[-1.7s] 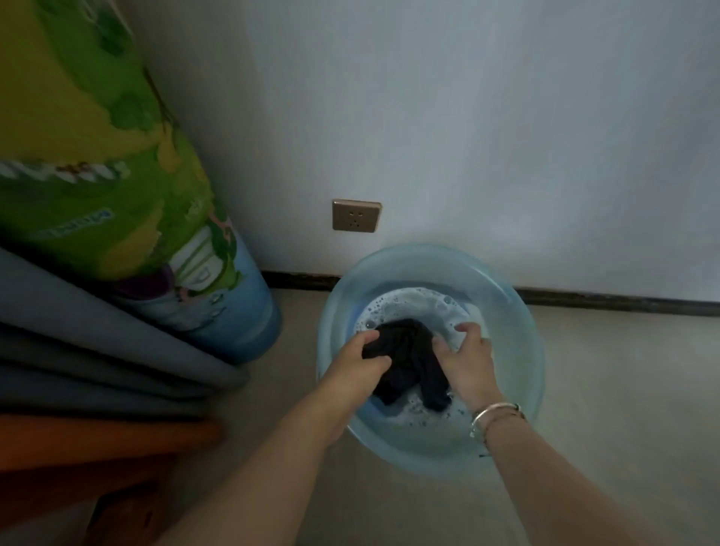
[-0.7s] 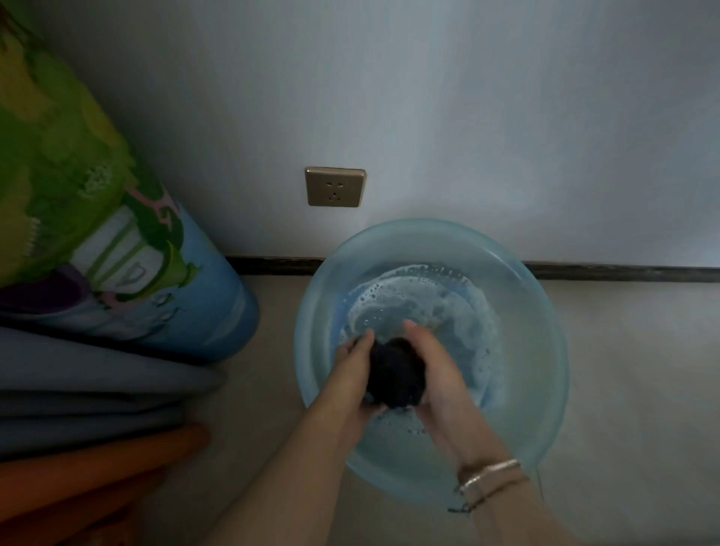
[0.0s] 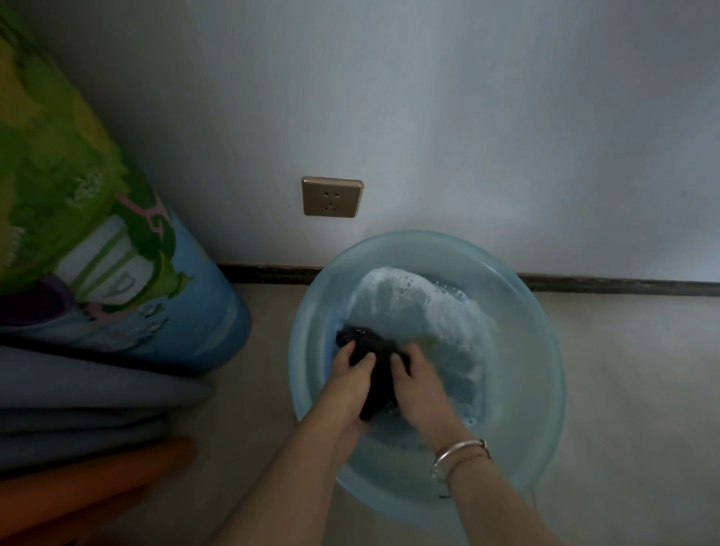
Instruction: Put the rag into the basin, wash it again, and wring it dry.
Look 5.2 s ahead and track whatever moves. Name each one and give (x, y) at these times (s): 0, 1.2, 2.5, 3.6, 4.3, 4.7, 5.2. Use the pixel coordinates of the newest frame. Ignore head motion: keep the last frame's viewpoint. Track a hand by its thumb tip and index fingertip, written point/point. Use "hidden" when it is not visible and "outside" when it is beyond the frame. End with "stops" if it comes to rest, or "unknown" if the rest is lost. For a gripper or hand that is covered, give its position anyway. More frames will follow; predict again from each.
dark gray rag: (377, 366) (395, 377) (401, 355) (421, 385) (407, 370) (415, 371) (407, 373)
left hand: (371, 352)/(359, 335) (391, 410)/(380, 324) (395, 369)/(393, 336) (416, 351)/(409, 342) (382, 369)/(382, 355) (405, 367)/(415, 361) (379, 378)/(425, 335)
right hand: (393, 353)/(389, 362) (384, 343)/(384, 362) (408, 354)/(413, 350) (388, 402)/(380, 403) (393, 415)/(400, 393) (390, 393)/(376, 368) (373, 416)/(389, 395)

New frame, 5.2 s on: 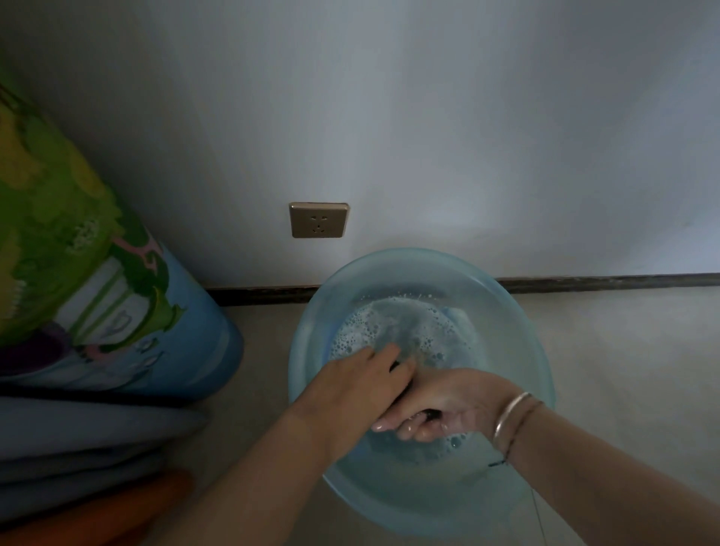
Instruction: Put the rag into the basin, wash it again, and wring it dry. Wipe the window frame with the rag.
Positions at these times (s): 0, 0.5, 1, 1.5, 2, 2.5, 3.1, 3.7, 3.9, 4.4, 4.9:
dark gray rag: (405, 388) (382, 393) (390, 359) (403, 358) (417, 338) (316, 328) hidden hidden hidden hidden hidden
left hand: (378, 394)/(419, 349) (370, 376)/(365, 373) (386, 369)/(381, 367) (414, 394)/(400, 392) (424, 359)/(410, 332) (251, 350)/(277, 286) unknown
right hand: (375, 433)/(389, 411) (385, 374)/(377, 377) (402, 359)/(402, 354) (385, 327)/(408, 347) (385, 369)/(407, 294) (238, 405)/(262, 294) unknown

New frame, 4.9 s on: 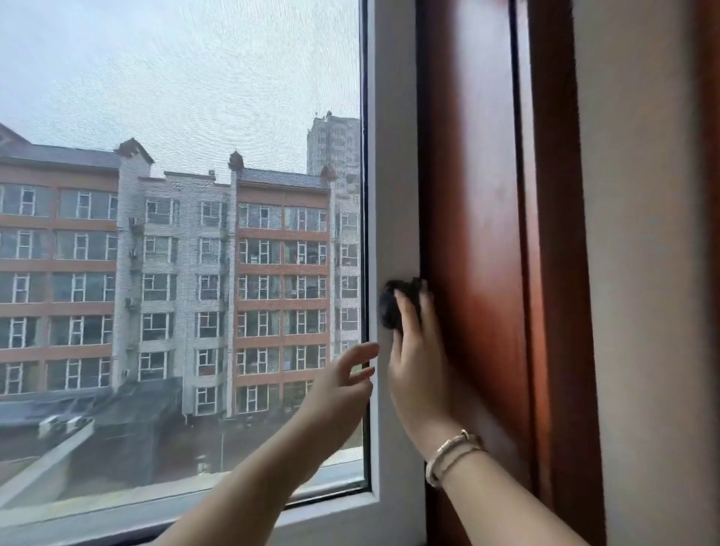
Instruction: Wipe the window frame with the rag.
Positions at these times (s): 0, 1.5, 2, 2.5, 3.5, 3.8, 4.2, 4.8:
dark gray rag: (397, 305) (400, 445) outside outside outside outside outside (328, 521)
left hand: (364, 385)/(385, 345) (323, 523)/(367, 498) (305, 518)/(351, 492) (303, 523)/(355, 497) (268, 528)/(328, 500) (268, 528)/(330, 502) (232, 532)/(286, 514) outside
right hand: (399, 329)/(400, 290) (418, 471)/(400, 413) outside/(413, 516) outside outside outside outside outside

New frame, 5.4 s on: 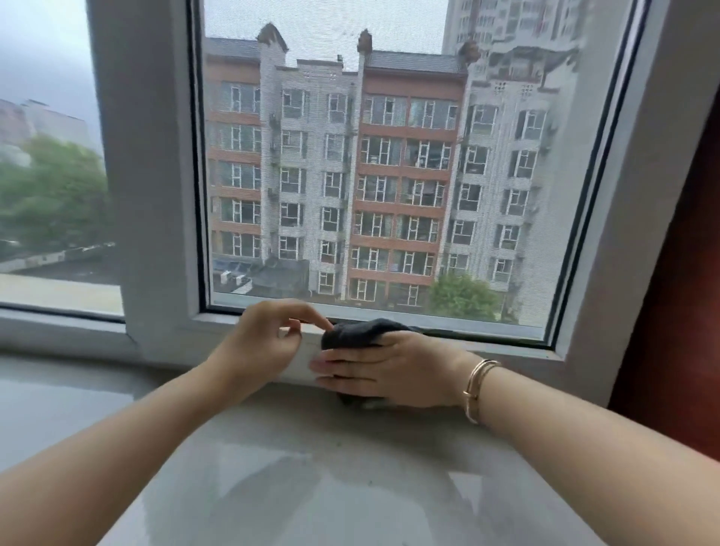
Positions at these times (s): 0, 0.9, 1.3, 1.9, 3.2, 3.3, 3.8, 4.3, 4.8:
dark gray rag: (361, 347) (185, 332) (248, 343) (212, 340) (217, 338) (213, 335) (201, 334) (178, 322) (149, 254)
left hand: (292, 328)/(331, 327) (173, 264)/(144, 245) (178, 265)/(140, 246) (176, 264)/(142, 247) (193, 248)/(138, 244) (195, 245)/(143, 245) (177, 250)/(151, 245) (32, 283)/(105, 232) outside
right hand: (363, 390)/(323, 370) (183, 372)/(158, 380) (250, 381)/(214, 383) (207, 367)/(214, 381) (243, 388)/(222, 385) (245, 385)/(220, 382) (214, 366)/(192, 375) (180, 348)/(175, 359) (158, 264)/(130, 264)

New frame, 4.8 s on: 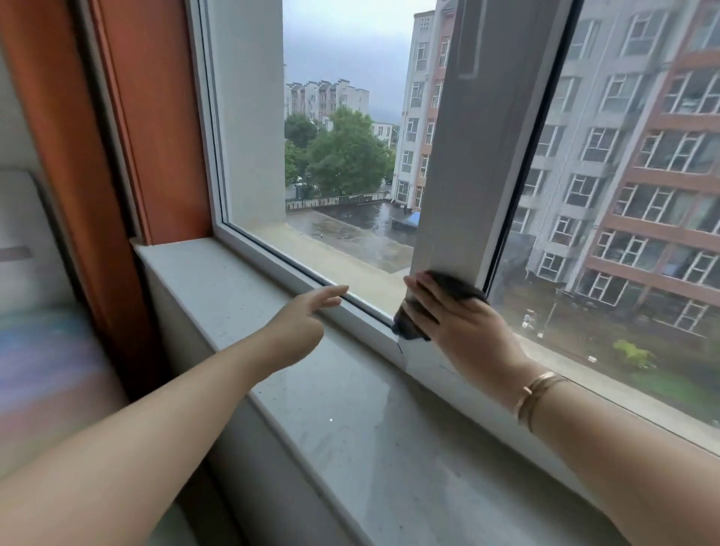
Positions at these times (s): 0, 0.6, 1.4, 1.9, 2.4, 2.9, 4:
dark gray rag: (434, 302) (459, 206) (475, 76) (464, 112) (468, 93) (456, 178) (450, 131)
left hand: (301, 328)/(344, 284) (305, 304)/(351, 259) (321, 127)/(370, 96) (344, 50)/(371, 49) outside outside outside
right hand: (442, 318)/(417, 303) (473, 234)/(432, 208) (445, 109)/(463, 99) (477, 146)/(444, 130) (486, 132)/(460, 117) (453, 218)/(438, 192) (464, 133)/(432, 141)

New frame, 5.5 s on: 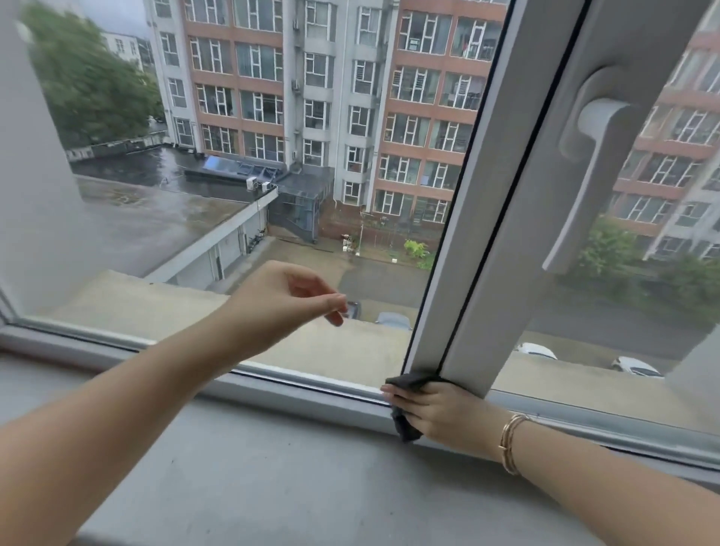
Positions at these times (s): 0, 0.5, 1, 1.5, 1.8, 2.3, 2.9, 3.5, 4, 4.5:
dark gray rag: (409, 400) (399, 417) (384, 406) (352, 447) (331, 433) (345, 478) (388, 463) (371, 424) (366, 425) (366, 422)
left hand: (350, 298)/(349, 310) (306, 344)/(305, 355) (225, 374)/(225, 386) (347, 444)/(350, 416) (345, 393)/(347, 404) (333, 408)/(324, 420) (260, 411)/(270, 412) (209, 394)/(210, 384) (201, 384)/(206, 386) (200, 384)/(205, 387)
right hand: (418, 418)/(404, 410) (396, 429)/(402, 428) (362, 423)/(372, 432) (355, 415)/(352, 415) (399, 394)/(392, 414) (334, 460)/(333, 473) (397, 492)/(385, 445) (388, 426)/(363, 411) (378, 431)/(352, 420) (373, 424)/(362, 426)

